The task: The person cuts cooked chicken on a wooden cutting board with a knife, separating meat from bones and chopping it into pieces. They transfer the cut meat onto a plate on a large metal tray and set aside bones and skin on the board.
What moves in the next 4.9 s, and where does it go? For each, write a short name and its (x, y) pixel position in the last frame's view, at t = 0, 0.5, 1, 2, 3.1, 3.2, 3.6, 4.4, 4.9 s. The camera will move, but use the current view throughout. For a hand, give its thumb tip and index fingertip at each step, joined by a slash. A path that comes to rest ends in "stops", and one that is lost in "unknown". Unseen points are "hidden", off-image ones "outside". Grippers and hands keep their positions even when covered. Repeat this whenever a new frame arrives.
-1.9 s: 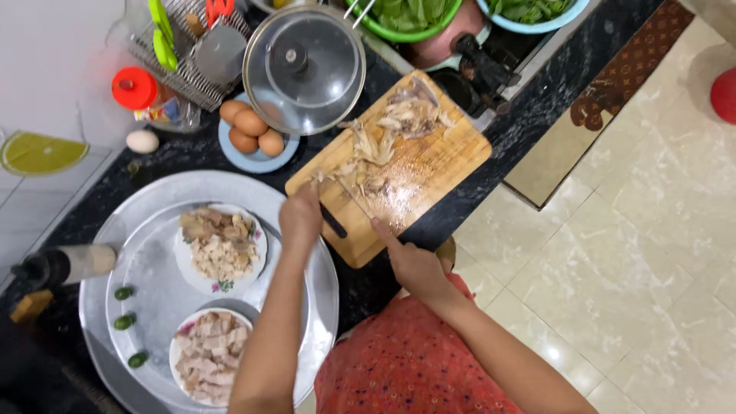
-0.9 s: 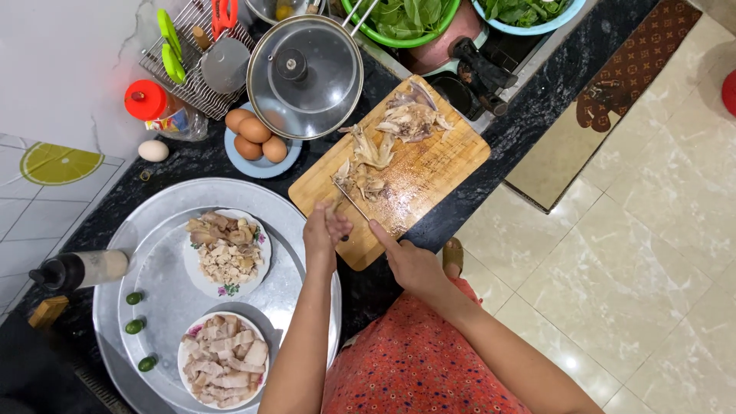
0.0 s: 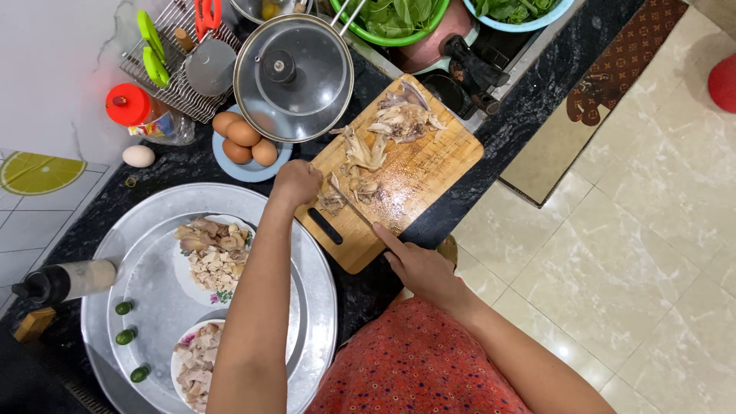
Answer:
kitchen knife: (361, 215) (361, 220) (361, 219) (365, 221) (370, 223) (370, 224) (356, 230) (365, 224) (367, 227)
bone-in chicken piece: (329, 198) (328, 199) (331, 210) (325, 202) (324, 219) (326, 219) (325, 222) (336, 216) (335, 212)
left hand: (320, 172)/(311, 185) (322, 170)/(316, 186) (320, 223)/(319, 221) (309, 201)/(313, 200) (300, 229)/(316, 224) (301, 226)/(317, 223) (306, 224)/(319, 222) (332, 216)/(330, 226) (328, 216)/(325, 221)
right hand: (388, 262)/(376, 227) (392, 265)/(379, 232) (391, 258)/(377, 232) (404, 258)/(386, 230) (401, 267)/(392, 232) (400, 268)/(390, 235) (409, 273)/(377, 242) (417, 270)/(384, 239) (402, 270)/(388, 241)

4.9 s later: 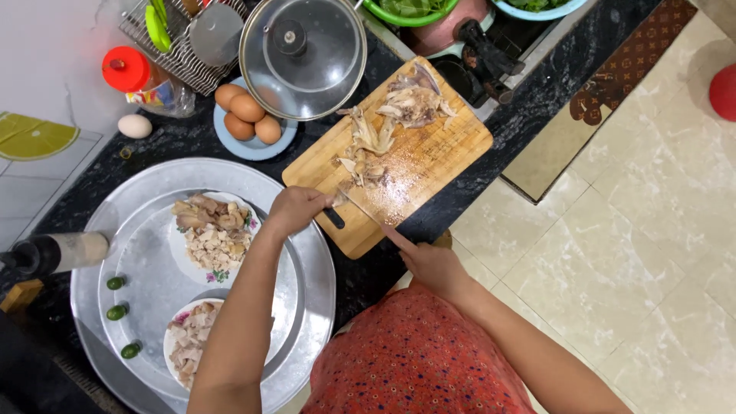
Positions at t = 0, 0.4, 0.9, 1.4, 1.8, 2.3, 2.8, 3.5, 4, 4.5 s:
kitchen knife: (369, 215) (384, 214) (385, 215) (359, 206) (354, 201) (357, 208) (369, 204) (351, 203) (332, 192) (339, 197)
bone-in chicken piece: (337, 199) (339, 201) (340, 190) (339, 194) (332, 183) (333, 183) (334, 181) (329, 183) stops
left hand: (330, 202)/(325, 207) (328, 203)/(325, 201) (333, 195)/(333, 190) (344, 200)/(342, 195) (336, 195)/(331, 188) (336, 193)/(329, 186) (337, 193)/(329, 186) (336, 195)/(326, 185) stops
right hand: (402, 261)/(390, 231) (415, 251)/(406, 217) (415, 253)/(405, 218) (398, 256)/(375, 224) (371, 247)/(366, 210) (377, 261)/(376, 222) (380, 253)/(384, 212) (364, 250)/(366, 211) (354, 236)/(346, 199) (365, 242)/(353, 204)

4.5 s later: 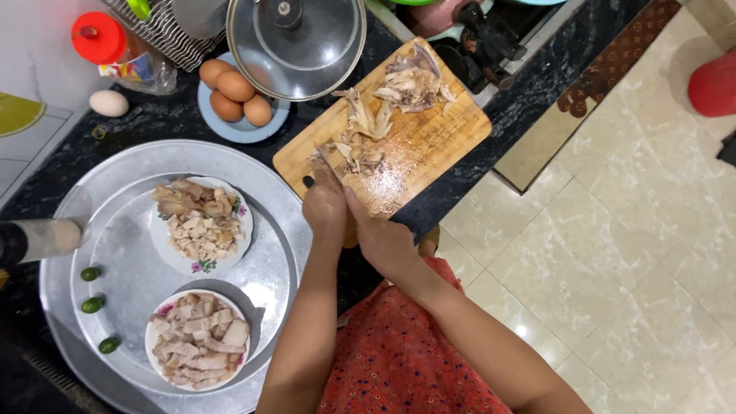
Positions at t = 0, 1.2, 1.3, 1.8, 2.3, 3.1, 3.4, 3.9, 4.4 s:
kitchen knife: (337, 179) (347, 169) (351, 173) (342, 169) (345, 179) (344, 194) (353, 188) (348, 184) (365, 195)
left hand: (328, 173)/(317, 169) (341, 179)/(316, 156) (341, 179)/(315, 157) (342, 181)/(316, 161) (322, 172)/(311, 160) (307, 175)/(321, 178) (312, 165)/(313, 176) (311, 158)/(312, 157) (313, 158)/(314, 157)
right hand: (364, 227)/(352, 187) (366, 224)/(366, 180) (366, 219)/(364, 176) (363, 219)/(357, 178) (377, 223)/(367, 188) (384, 234)/(360, 207) (390, 225)/(367, 197) (392, 221)/(365, 188) (397, 239)/(383, 202)

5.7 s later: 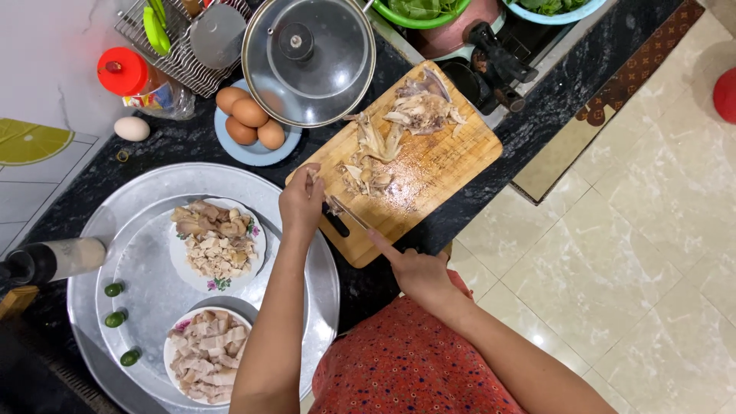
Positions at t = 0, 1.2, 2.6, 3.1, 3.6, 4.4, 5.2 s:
kitchen knife: (358, 220) (373, 222) (426, 211) (425, 215) (418, 213) (386, 211) (377, 201)
bone-in chicken piece: (327, 198) (351, 177) (406, 137) stops
pile of cut chicken meat: (363, 178) (363, 178) (363, 175) (365, 175) (365, 182) (362, 190) (365, 199)
left hand: (323, 181)/(317, 167) (337, 166)/(348, 160) (341, 178)/(340, 159) (360, 169)/(360, 160) (352, 173)/(352, 165) (355, 178)/(350, 174) (353, 182)/(350, 178)
right hand: (400, 265)/(376, 231) (400, 269)/(392, 232) (440, 249)/(440, 212) (442, 249)/(437, 216) (434, 249)/(429, 214) (398, 249)/(397, 210) (386, 224)/(384, 189)

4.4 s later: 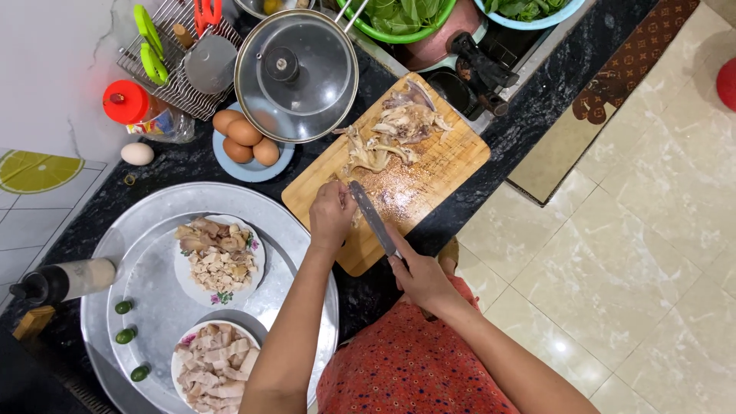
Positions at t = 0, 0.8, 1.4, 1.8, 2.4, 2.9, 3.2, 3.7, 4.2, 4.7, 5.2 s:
kitchen knife: (376, 224) (368, 215) (375, 215) (366, 224) (368, 210) (363, 225) (358, 218) (355, 224) (376, 223) (388, 219) (393, 225)
left hand: (347, 193)/(342, 190) (346, 197)/(342, 193) (344, 195)/(344, 192) (346, 204)/(344, 201) (337, 198)/(338, 194) (335, 199)/(336, 198) (339, 203)/(337, 203) (403, 153)/(404, 153) (388, 143)/(392, 139) (321, 234)/(308, 218) (308, 224)/(304, 225)
right hand: (390, 261)/(387, 222) (377, 237)/(374, 203) (395, 256)/(389, 217) (386, 264)/(383, 226) (386, 243)/(382, 206) (381, 264)/(379, 225) (377, 258)/(374, 224) (374, 261)/(367, 225) (391, 263)/(392, 225) (403, 264)/(405, 219) (408, 272)/(410, 230)

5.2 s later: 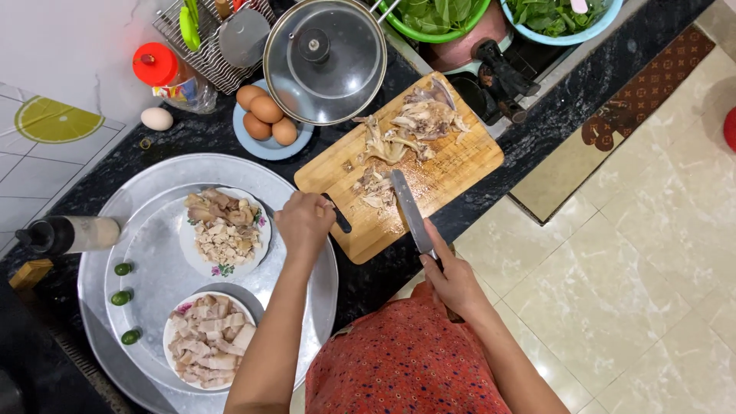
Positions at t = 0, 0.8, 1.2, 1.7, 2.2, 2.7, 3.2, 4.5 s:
kitchen knife: (413, 215) (417, 223) (406, 222) (403, 207) (398, 198) (399, 204) (415, 208) (405, 201)
small chicken scrap: hidden hidden hidden hidden (353, 167) (331, 155) (366, 154) (366, 154)
left hand: (327, 207)/(323, 207) (371, 176)/(373, 169) (367, 180)/(376, 164) (370, 185)/(371, 172) (362, 184)/(355, 182) (336, 159)/(336, 147) (379, 177)/(377, 175) (387, 187)/(384, 182)
right hand: (423, 261)/(429, 221) (430, 268)/(435, 229) (418, 264)/(420, 225) (415, 247)/(417, 211) (414, 239)/(411, 207) (411, 240)/(412, 201) (427, 247)/(429, 209) (420, 247)/(418, 213)

